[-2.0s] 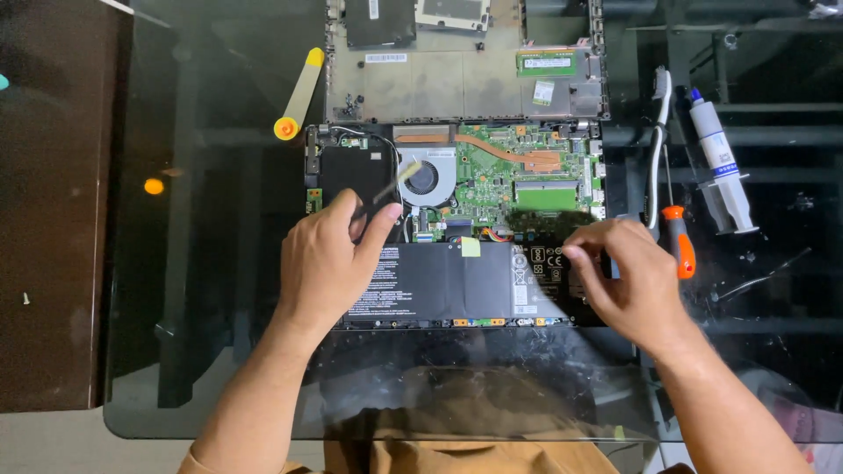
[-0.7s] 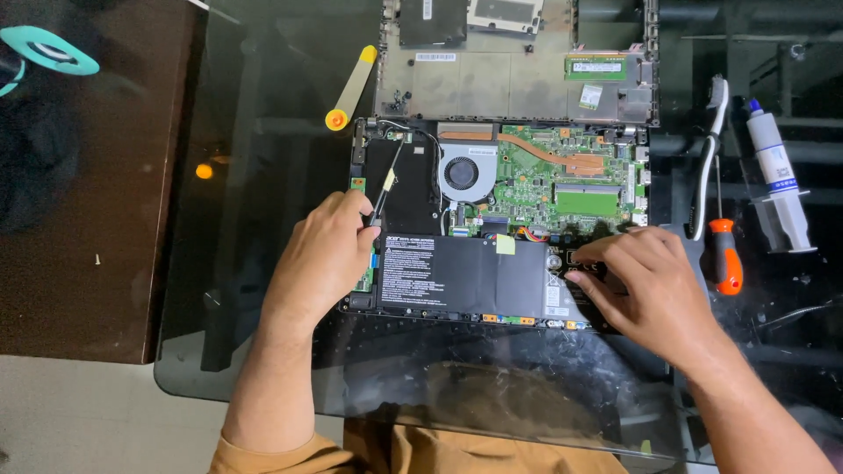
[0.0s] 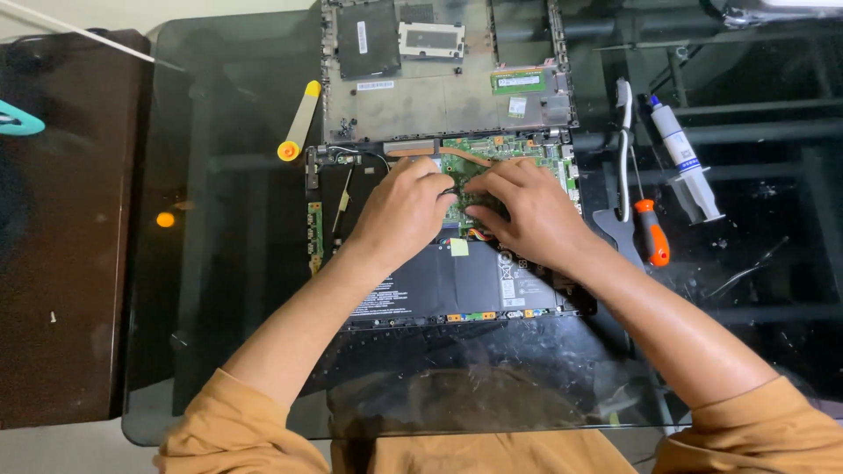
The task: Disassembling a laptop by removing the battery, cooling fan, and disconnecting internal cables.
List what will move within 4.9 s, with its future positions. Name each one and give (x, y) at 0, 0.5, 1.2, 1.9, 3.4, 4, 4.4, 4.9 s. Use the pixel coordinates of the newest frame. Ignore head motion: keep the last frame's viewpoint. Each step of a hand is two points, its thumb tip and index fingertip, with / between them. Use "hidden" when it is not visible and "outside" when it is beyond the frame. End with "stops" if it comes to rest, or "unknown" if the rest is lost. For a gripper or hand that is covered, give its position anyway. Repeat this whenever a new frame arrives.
dark precision screwdriver with blue cap and yellow tape: (336, 221) (336, 221) (336, 221) (337, 229) (311, 193) (410, 155) (411, 155) (439, 147)
left hand: (449, 195)/(451, 188) (449, 189)/(451, 191) (438, 188)/(439, 193) (339, 267)/(319, 255) (284, 156)/(282, 152) (413, 130)/(411, 133) (416, 134)/(414, 137) (457, 149)/(458, 153)

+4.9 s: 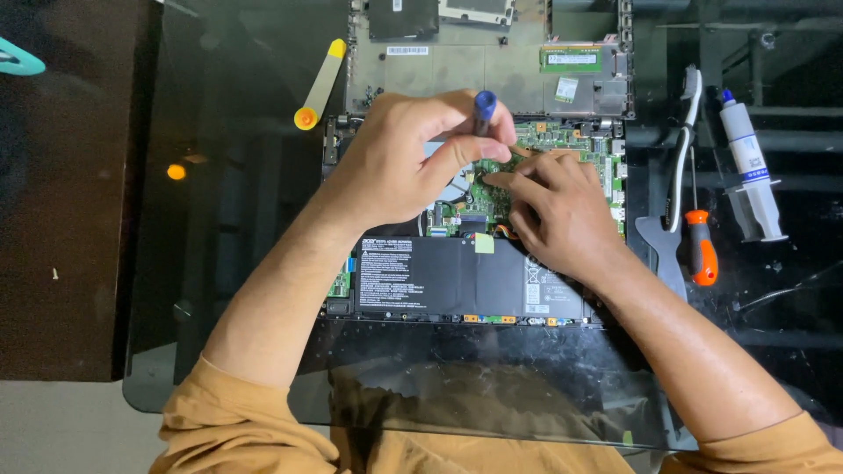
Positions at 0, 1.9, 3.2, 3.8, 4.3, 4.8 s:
dark precision screwdriver with blue cap and yellow tape: (479, 134) hidden hidden (358, 140) (385, 172) (392, 170)
left hand: (506, 144)/(505, 147) (527, 99)/(476, 59) (479, 122)/(465, 143) (336, 107)/(308, 171) (369, 147)/(360, 188) (381, 156)/(372, 178)
right hand: (516, 203)/(490, 179) (519, 200)/(496, 179) (515, 198)/(495, 179) (519, 185)/(523, 164) (517, 177)/(539, 146) (533, 164)/(538, 157)

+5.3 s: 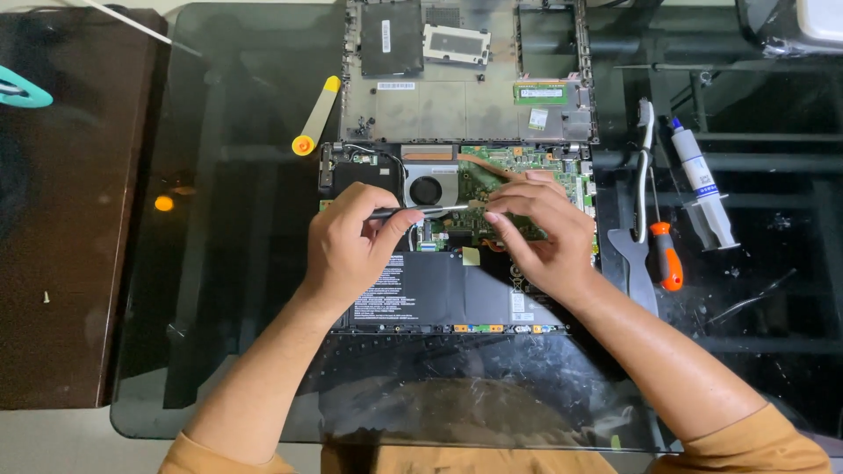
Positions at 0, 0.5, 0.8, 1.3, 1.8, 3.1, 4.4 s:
dark precision screwdriver with blue cap and yellow tape: (406, 211) (410, 220) (400, 218) (338, 160) (330, 122) (380, 155) (373, 161)
left hand: (416, 210)/(398, 210) (422, 221)/(408, 219) (412, 221)/(400, 218) (315, 157)/(315, 177) (307, 158)/(343, 178) (388, 200)/(378, 198) (384, 203)/(372, 198)
right hand: (486, 212)/(485, 210) (476, 218)/(477, 213) (478, 220)/(475, 216) (480, 214)/(502, 160) (469, 222)/(469, 203) (462, 234)/(466, 234) (431, 222)/(421, 166)

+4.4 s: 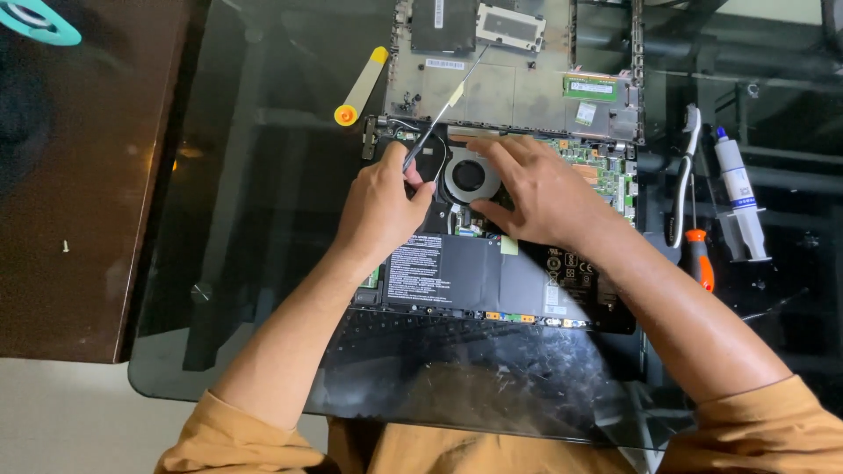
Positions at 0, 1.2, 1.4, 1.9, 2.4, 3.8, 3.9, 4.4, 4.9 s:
dark precision screwdriver with blue cap and yellow tape: (423, 140) (426, 143) (427, 142) (447, 136) (546, 146) (568, 146) (570, 146) hidden hidden
left hand: (428, 184)/(417, 177) (428, 183)/(418, 182) (427, 183)/(418, 183) (436, 153)/(419, 172) (499, 122)/(534, 134) (548, 111)/(556, 129) (550, 109)/(559, 129) (637, 148)/(601, 165) (628, 124)/(607, 159)
right hand: (476, 208)/(472, 150) (481, 221)/(444, 212) (481, 223)/(451, 213) (587, 238)/(595, 204) (657, 246)/(658, 229) (624, 238)/(659, 214) (624, 238)/(661, 216) (621, 241)/(652, 214) (620, 243)/(652, 214)

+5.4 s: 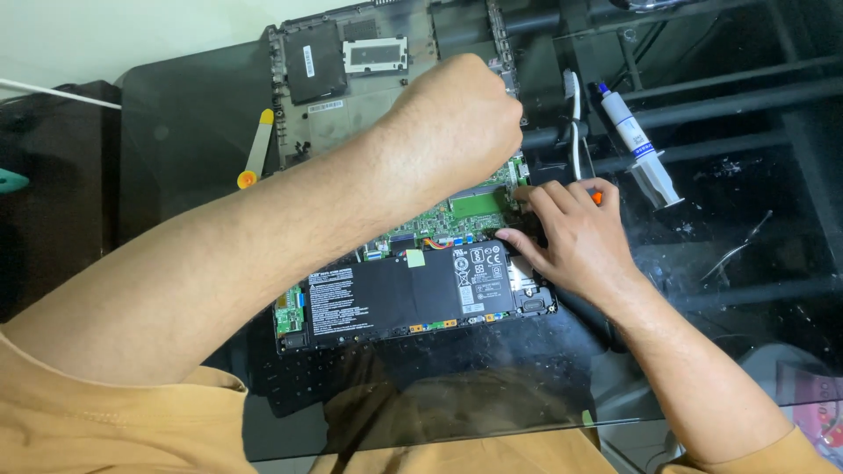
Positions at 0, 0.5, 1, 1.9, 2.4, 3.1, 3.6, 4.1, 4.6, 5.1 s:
dark precision screwdriver with blue cap and yellow tape: hidden hidden hidden (433, 139) hidden hidden hidden hidden hidden (466, 122)
left hand: (460, 130)/(449, 162) (462, 133)/(442, 158) (426, 120)/(419, 154) (410, 104)/(410, 124) (470, 122)/(441, 144) (441, 95)/(425, 129) (445, 95)/(422, 121) (434, 94)/(416, 119) (430, 95)/(420, 121) (436, 71)/(428, 104)
right hand: (499, 231)/(524, 199) (500, 232)/(522, 197) (502, 233)/(523, 199) (501, 234)/(523, 199) (499, 235)/(521, 199) (499, 235)/(518, 199) (497, 241)/(501, 184) stops

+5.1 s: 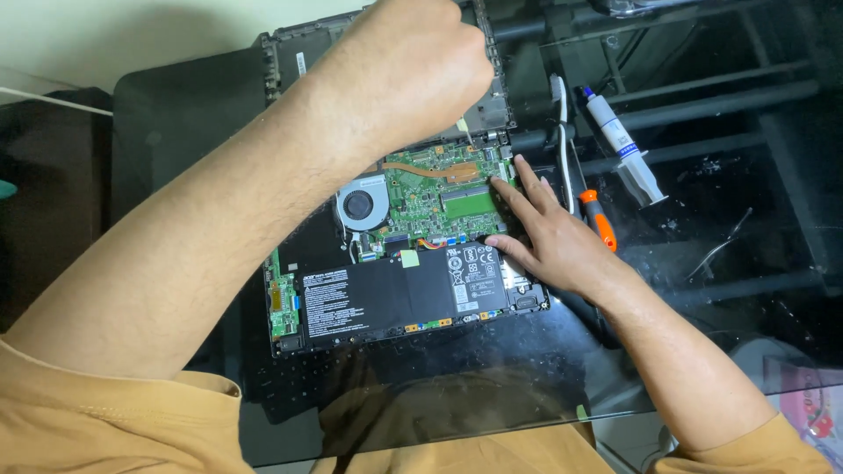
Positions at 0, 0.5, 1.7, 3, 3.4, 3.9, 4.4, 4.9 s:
dark precision screwdriver with blue cap and yellow tape: (460, 121) (473, 131) hidden hidden hidden hidden hidden hidden
left hand: (430, 72)/(423, 105) (458, 95)/(458, 113) (510, 95)/(496, 123) (501, 89)/(479, 106) (498, 93)/(488, 106) (496, 99)/(482, 97) (490, 82)/(477, 111) (469, 151)/(472, 135)

